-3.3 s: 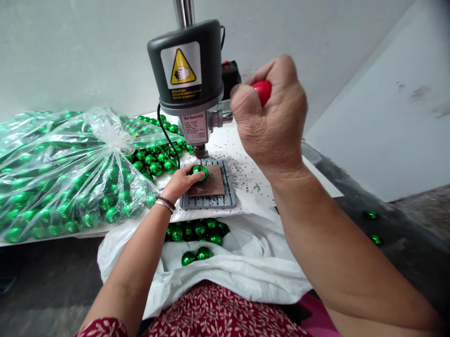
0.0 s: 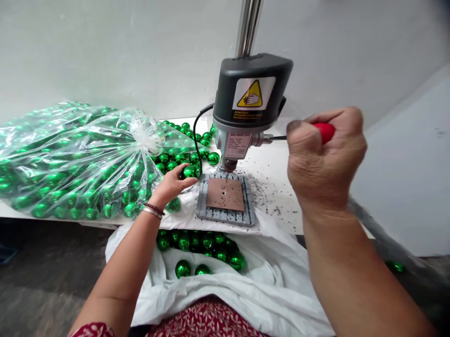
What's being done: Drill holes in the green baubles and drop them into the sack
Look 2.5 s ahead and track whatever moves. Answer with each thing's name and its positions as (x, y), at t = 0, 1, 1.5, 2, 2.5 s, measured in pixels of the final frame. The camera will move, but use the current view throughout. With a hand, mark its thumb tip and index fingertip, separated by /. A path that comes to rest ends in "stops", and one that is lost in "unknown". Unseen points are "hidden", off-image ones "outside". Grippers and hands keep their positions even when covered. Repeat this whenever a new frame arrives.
shiny green bauble: (188, 172) (215, 188) (220, 189) (219, 184) (224, 188)
left hand: (196, 181)/(191, 167) (220, 194)/(215, 179) (222, 197)/(223, 180) (225, 186)/(221, 178) (229, 194)/(225, 179)
right hand: (295, 123)/(304, 128) (294, 126)/(297, 134) (294, 125)/(297, 134) (295, 127)/(300, 132) (295, 125)/(301, 133)

